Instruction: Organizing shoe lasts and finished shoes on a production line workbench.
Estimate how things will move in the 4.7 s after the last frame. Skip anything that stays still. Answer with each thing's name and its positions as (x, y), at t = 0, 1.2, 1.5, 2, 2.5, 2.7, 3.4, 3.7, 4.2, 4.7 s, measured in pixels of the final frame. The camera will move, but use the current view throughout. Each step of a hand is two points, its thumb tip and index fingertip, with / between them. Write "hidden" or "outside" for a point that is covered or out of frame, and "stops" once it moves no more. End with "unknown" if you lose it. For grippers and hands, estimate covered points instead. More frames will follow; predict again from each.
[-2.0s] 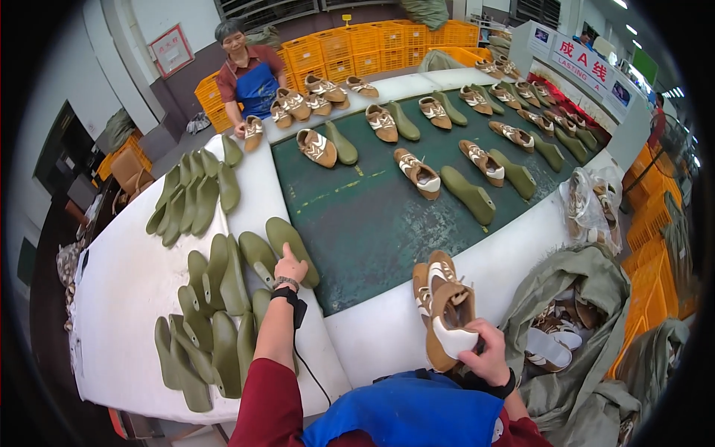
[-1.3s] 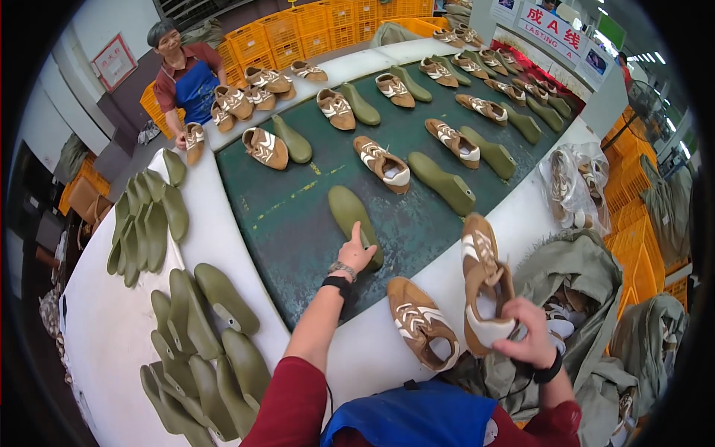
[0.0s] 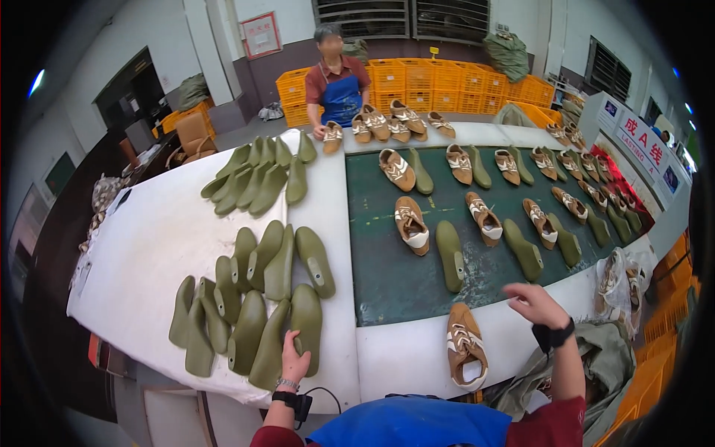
brown sneaker with white stripes: (466, 345) (470, 335) (462, 330) (463, 334) (463, 333) (456, 347) (481, 365) (490, 356) (495, 360) (488, 361)
green shoe last: (305, 327) (344, 340) (363, 288) (371, 279) (393, 280) stops
left hand: (307, 353)/(297, 333) (346, 362)/(345, 344) (360, 287)/(359, 274) (373, 286)/(369, 265) (421, 356)/(426, 331) (431, 353)/(446, 328) (458, 361)/(469, 349) (452, 358)/(460, 348) (470, 371)/(481, 362) (459, 373)/(471, 363)
right hand: (511, 303)/(507, 291) (452, 372)/(481, 360) (445, 369)/(473, 358) (444, 372)/(472, 361) (440, 366)/(464, 355) (421, 389)/(433, 375) (477, 374)/(485, 363) (477, 375)/(489, 360) (476, 371)/(483, 360) (467, 377)/(472, 363)

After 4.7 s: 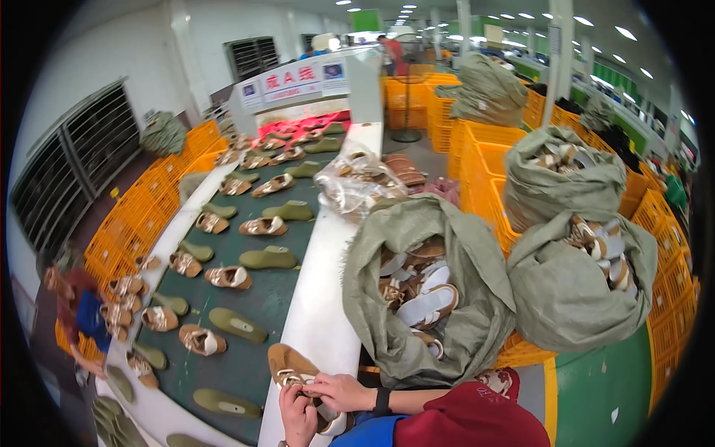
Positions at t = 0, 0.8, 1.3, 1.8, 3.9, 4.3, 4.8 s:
brown sneaker with white stripes: (302, 380) (261, 417) (178, 400) (182, 397) (214, 373) stops
left hand: (312, 401)/(306, 388) (311, 433)/(301, 429) (215, 412)/(208, 414) (218, 414)/(205, 414) (360, 396)/(357, 381) (360, 396)/(356, 381) unknown
right hand: (321, 394)/(307, 387) (305, 401)/(287, 391) (344, 369)/(336, 357) (347, 373)/(339, 362) (461, 320)/(458, 318) (468, 313)/(465, 315) (436, 282)/(434, 281)

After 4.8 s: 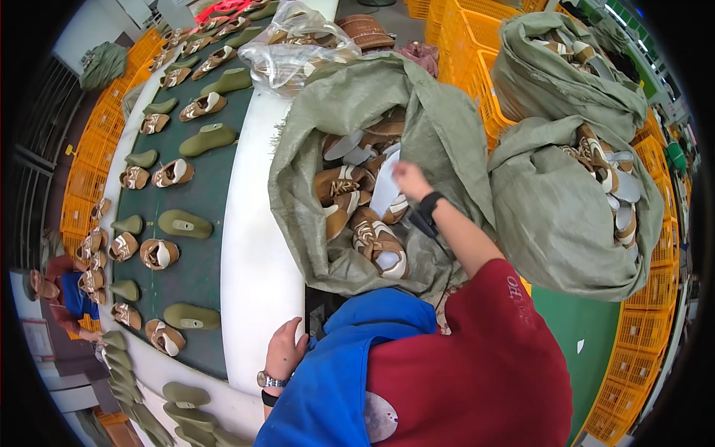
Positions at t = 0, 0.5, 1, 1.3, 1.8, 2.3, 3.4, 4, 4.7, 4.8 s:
brown sneaker with white stripes: (388, 188) (384, 191) (387, 182) (387, 182) (387, 182) (387, 182) (387, 182) (394, 188) (398, 234) (398, 228)
brown sneaker with white stripes: (343, 212) (343, 212) (355, 204) (266, 285) (254, 335) (252, 331) (248, 348) (253, 342) (253, 332) (253, 332)
brown sneaker with white stripes: (341, 182) (341, 182) (341, 182) (341, 182) (330, 197) (370, 160) (252, 315) (253, 301) stops
right hand: (393, 172)/(391, 171) (387, 165)/(386, 166) (362, 217)/(362, 195) (259, 303)/(251, 256) (337, 196)/(328, 183) (391, 126)/(382, 129) (277, 319)/(263, 301) (419, 191)/(425, 177) (411, 230)/(409, 227) (399, 218)/(404, 229)

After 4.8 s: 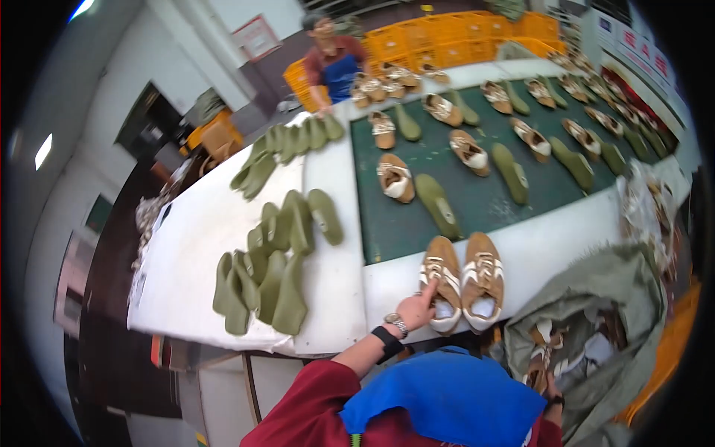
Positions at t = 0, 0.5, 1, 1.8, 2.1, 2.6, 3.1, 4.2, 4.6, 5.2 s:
brown sneaker with white stripes: (542, 369) (542, 369) (542, 369) (542, 369) (542, 369) (542, 369) (538, 361) (562, 345) (591, 353) (394, 233)
brown sneaker with white stripes: (538, 371) (553, 377) (527, 305) (508, 266) (511, 237) (420, 252) (414, 247) (412, 260) (361, 287) (340, 288)
left hand: (431, 311)/(431, 278) (432, 309)/(438, 278) (487, 277)/(475, 219) (424, 243)/(431, 244) (411, 277)/(414, 275) (416, 272)/(427, 268) (404, 265)/(416, 257) (401, 288)/(406, 275) (352, 295)/(362, 292) (327, 301)/(326, 294)
right hand: (549, 369)/(537, 376) (565, 383)/(553, 381) (539, 353)/(557, 324) (550, 278)/(540, 264) (535, 261)/(536, 240) (491, 322)/(493, 311) (523, 379)/(541, 369) (569, 336)/(559, 332) (601, 356)/(598, 348) (416, 281)/(418, 268)

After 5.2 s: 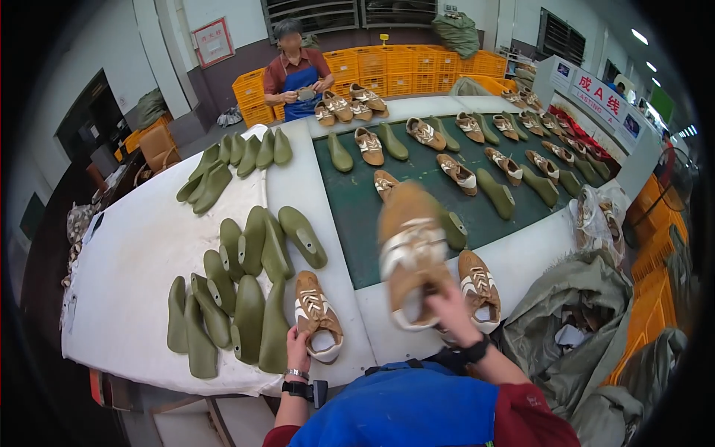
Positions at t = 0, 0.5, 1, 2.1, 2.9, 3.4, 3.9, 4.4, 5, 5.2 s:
brown sneaker with white stripes: (413, 255) (342, 314) (319, 323) (313, 321) (295, 337) (273, 270) (263, 186) stops
brown sneaker with white stripes: hidden (386, 310) (355, 315) (346, 304) (332, 309) (275, 204) (277, 169) (268, 161) stops
left hand: (309, 331)/(304, 324) (311, 342)/(299, 327) (299, 324)/(294, 320) (303, 318)/(306, 310) (304, 322)/(315, 322) (269, 272)/(260, 254) (261, 193)/(259, 179) (271, 228)/(263, 213) (293, 257)/(265, 241) (292, 259)/(264, 242)
right hand: (431, 301)/(429, 289) (368, 328)/(369, 314) (353, 340)/(353, 323) (372, 316)/(364, 310) (350, 318)/(335, 320) (390, 338)/(386, 327) (389, 346)/(386, 333) (386, 343)/(383, 329) (310, 263)/(305, 241) (304, 250)/(302, 228)

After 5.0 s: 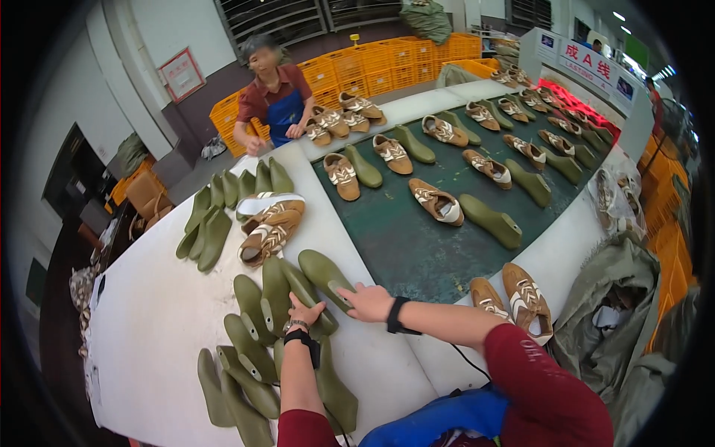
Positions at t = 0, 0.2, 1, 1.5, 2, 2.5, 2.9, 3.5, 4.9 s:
green shoe last: (327, 279) (324, 275) (426, 239) (443, 239) stops
green shoe last: (307, 295) (306, 296) (325, 296) (363, 306) (402, 333) (444, 342) (441, 337) stops
brown sneaker with white stripes: (489, 302) (489, 302) (489, 302) (489, 302) (492, 325) (489, 301) (486, 312) (500, 315) (390, 253)
left hand: (324, 306)/(287, 293) (324, 308)/(287, 294) (334, 318)/(304, 290) (370, 326)/(349, 302) (396, 364)/(379, 329) (448, 353)/(437, 333) (487, 327)/(487, 318) (502, 335)/(503, 326) (386, 247)/(384, 235)
right hand: (352, 316)/(340, 292) (339, 300)/(330, 275) (429, 266)/(424, 252) (436, 393)/(429, 383) (517, 363)/(514, 356) (509, 356)/(509, 343) (511, 353)/(509, 339) (525, 337)/(519, 335) (554, 322)/(553, 314)

